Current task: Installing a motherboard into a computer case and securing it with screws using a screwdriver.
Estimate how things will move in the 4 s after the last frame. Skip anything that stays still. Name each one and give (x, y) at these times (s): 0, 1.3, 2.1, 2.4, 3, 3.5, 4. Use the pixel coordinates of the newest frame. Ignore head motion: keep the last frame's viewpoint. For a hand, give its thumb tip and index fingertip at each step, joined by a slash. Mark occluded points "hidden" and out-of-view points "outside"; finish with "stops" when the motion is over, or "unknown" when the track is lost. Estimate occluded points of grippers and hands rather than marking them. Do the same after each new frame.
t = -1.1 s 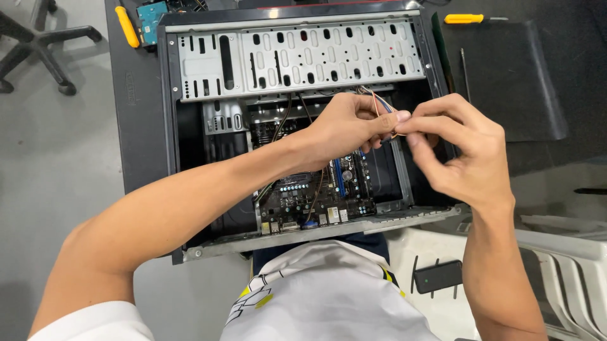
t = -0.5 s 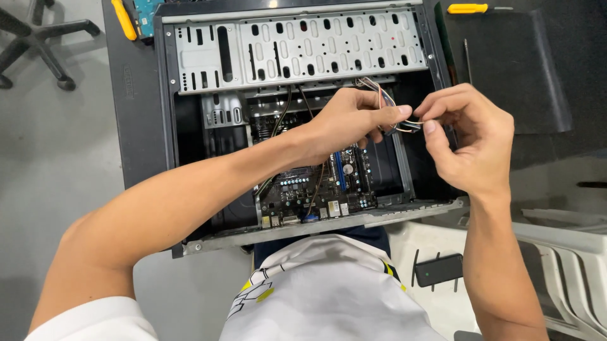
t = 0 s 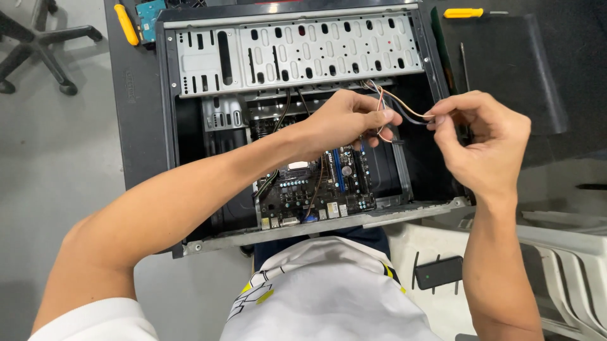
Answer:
bundle of thin multicolored front-panel wires: (395, 110) (387, 114) (402, 121) (402, 124) (401, 127) (400, 123) (391, 117)
left hand: (390, 114)/(398, 128) (356, 106)/(362, 118) (405, 124)/(409, 124) (394, 129)/(402, 127) (394, 130)/(404, 128) (396, 127)/(409, 125) (375, 128)/(374, 142)
right hand: (442, 113)/(437, 112) (399, 127)/(401, 136) (390, 133)/(398, 130) (402, 128)/(401, 123) (399, 129)/(400, 125) (396, 131)/(398, 124) (383, 138)/(386, 134)

